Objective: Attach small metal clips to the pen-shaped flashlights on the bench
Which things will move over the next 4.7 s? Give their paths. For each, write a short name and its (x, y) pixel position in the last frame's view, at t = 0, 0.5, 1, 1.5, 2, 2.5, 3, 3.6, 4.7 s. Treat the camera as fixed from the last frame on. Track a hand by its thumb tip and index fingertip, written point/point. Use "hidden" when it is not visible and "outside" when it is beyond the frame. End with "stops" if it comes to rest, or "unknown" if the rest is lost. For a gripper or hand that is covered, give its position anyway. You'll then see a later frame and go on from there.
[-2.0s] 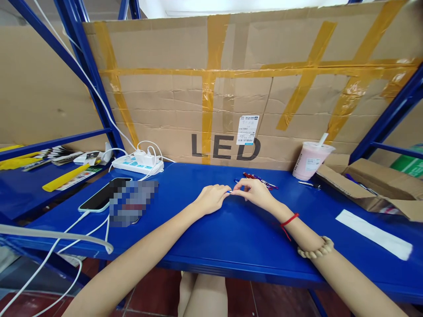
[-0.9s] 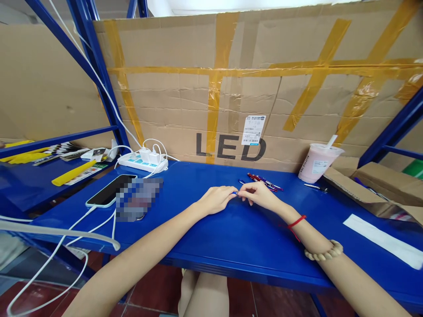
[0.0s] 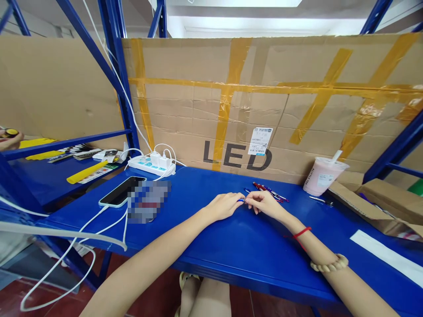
blue pen-shaped flashlight: (241, 200) (242, 197) (240, 194) (239, 199) (240, 199) (241, 190) (240, 188) (240, 194) (241, 188)
left hand: (244, 203)/(246, 200) (241, 199)/(244, 197) (240, 195)/(241, 198) (242, 201)/(242, 202) (243, 201)/(245, 200) (240, 191)/(244, 190) (238, 189)/(240, 188) (240, 197)/(241, 198) (239, 189)/(241, 188)
right hand: (243, 200)/(246, 205) (245, 197)/(246, 201) (245, 197)/(242, 194) (245, 200)/(244, 202) (242, 200)/(245, 205) (244, 194)/(245, 199) (245, 193)/(242, 189) (245, 195)/(245, 196) (247, 192)/(245, 189)

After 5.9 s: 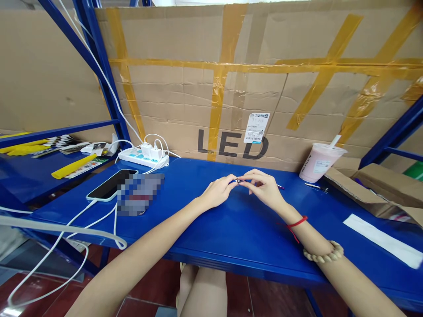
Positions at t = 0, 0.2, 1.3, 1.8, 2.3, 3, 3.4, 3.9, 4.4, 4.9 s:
blue pen-shaped flashlight: (236, 180) (236, 181) (234, 183) (236, 189) (234, 189) (228, 179) (231, 183) (229, 182) (221, 180) (225, 180)
left hand: (237, 182)/(239, 185) (238, 183)/(241, 185) (237, 185)/(238, 185) (237, 191)/(238, 192) (236, 190)/(237, 192) (229, 182)/(232, 181) (232, 184)/(235, 183) (230, 185)/(232, 184) (224, 182)/(225, 180) (226, 184)/(227, 181)
right hand: (241, 183)/(236, 180) (242, 182)/(237, 180) (241, 184)/(242, 185) (239, 190)/(242, 195) (237, 188)/(241, 198) (237, 186)/(237, 182) (237, 186)/(237, 186) (237, 186)/(236, 183) (237, 188)/(234, 181) (235, 188)/(228, 183)

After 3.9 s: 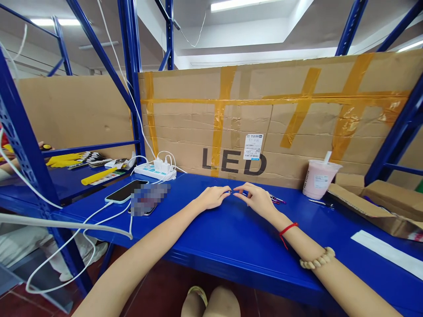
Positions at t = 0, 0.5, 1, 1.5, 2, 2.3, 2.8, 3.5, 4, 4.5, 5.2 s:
blue pen-shaped flashlight: (229, 191) (222, 190) (226, 190) (230, 193) (231, 196) (233, 193) (234, 201) (233, 201) (232, 198) (234, 194) (235, 200)
left hand: (229, 193)/(232, 193) (224, 191)/(226, 190) (226, 192)/(227, 191) (230, 196)/(232, 195) (233, 198)/(235, 200) (233, 195)/(236, 199) (234, 200)/(237, 204) (235, 202)/(241, 202) (235, 198)/(237, 204) (236, 195)/(235, 203) (237, 200)/(237, 208)
right hand: (235, 194)/(235, 192) (236, 197)/(234, 190) (233, 196)/(228, 191) (234, 195)/(234, 195) (234, 194)/(236, 198) (234, 193)/(237, 198) (234, 200)/(238, 205) (234, 200)/(238, 207) (234, 196)/(236, 203) (236, 196)/(234, 194) (237, 201)/(237, 199)

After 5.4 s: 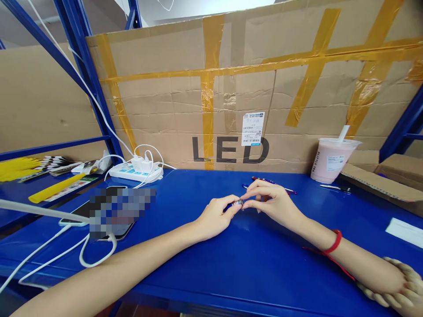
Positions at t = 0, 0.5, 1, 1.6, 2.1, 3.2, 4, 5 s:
right hand: (243, 205)/(241, 200) (244, 203)/(242, 204) (247, 205)/(245, 209) (240, 208)/(247, 210) (239, 204)/(244, 209) (241, 208)/(244, 210) (244, 212)/(248, 223) (240, 200)/(242, 213)

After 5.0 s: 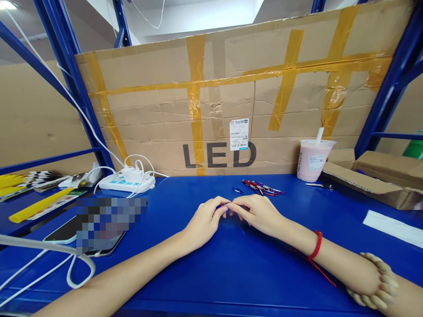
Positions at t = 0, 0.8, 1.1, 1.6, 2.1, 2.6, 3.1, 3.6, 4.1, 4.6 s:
blue pen-shaped flashlight: (225, 206) (218, 200) (212, 201) (209, 200) (213, 202) (214, 203) (210, 200) (209, 200) (209, 199) (215, 203)
small blue flashlight cap: (237, 190) (237, 190) (229, 203) (226, 205) (227, 206) (226, 209) (226, 204) (226, 207) (224, 208) (229, 212)
left hand: (226, 205)/(233, 209) (228, 205)/(229, 200) (228, 204)/(217, 204) (223, 201)/(214, 206) (227, 202)/(217, 208) (226, 206)/(217, 209) (226, 197)/(215, 204) (223, 201)/(214, 205) (224, 197)/(213, 205) (228, 203)/(217, 212)
right hand: (228, 204)/(232, 216) (238, 199)/(237, 191) (235, 204)/(234, 204) (227, 208)/(227, 210) (225, 213)/(222, 204) (227, 214)/(225, 221) (227, 203)/(235, 219) (225, 211)/(220, 203) (225, 211)/(222, 211) (226, 217)/(230, 220)

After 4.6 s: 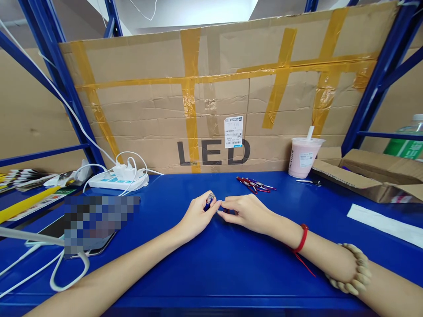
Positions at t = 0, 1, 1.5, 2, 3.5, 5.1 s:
left hand: (222, 199)/(210, 208) (219, 196)/(210, 206) (218, 197)/(209, 205) (219, 196)/(210, 205) (220, 199)/(221, 201) outside
right hand: (220, 213)/(223, 216) (219, 211)/(223, 214) (219, 211)/(224, 216) (221, 207)/(223, 215) (221, 198)/(215, 188) (268, 181)/(265, 177)

